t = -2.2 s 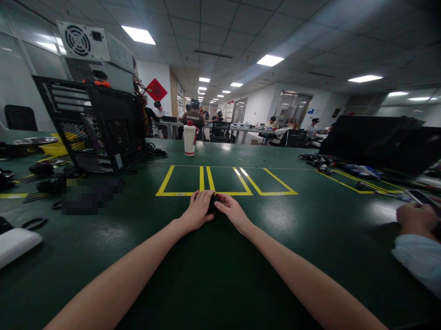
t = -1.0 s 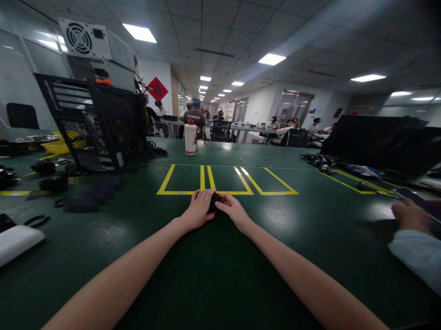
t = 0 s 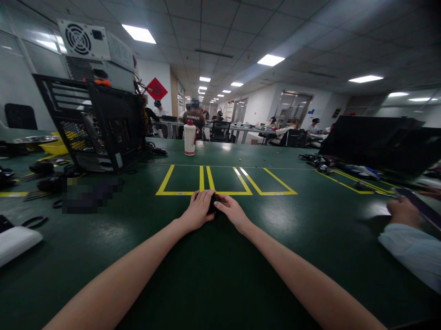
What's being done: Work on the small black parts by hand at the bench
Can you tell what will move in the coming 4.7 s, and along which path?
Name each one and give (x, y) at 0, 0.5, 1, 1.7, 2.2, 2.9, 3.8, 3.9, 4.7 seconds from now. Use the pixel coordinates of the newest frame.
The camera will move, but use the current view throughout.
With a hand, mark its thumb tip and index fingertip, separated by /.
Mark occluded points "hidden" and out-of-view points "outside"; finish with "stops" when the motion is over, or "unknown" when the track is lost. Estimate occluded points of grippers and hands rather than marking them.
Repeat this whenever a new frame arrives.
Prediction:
left hand: (213, 212)/(217, 193) (212, 213)/(216, 194) (210, 217)/(214, 196) (203, 221)/(213, 197) (201, 225)/(212, 198) (205, 223)/(213, 196) stops
right hand: (216, 204)/(215, 196) (216, 203)/(214, 195) (214, 204)/(212, 200) (213, 207)/(209, 199) (210, 208)/(208, 199) (213, 205)/(210, 200) (213, 211)/(211, 203) stops

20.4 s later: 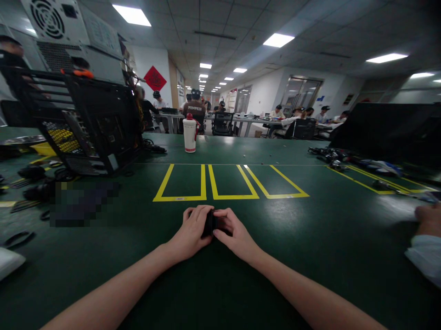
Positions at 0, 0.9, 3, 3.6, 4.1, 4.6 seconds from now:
small black plastic device: (209, 223) (210, 223) hidden hidden (191, 250) (209, 218)

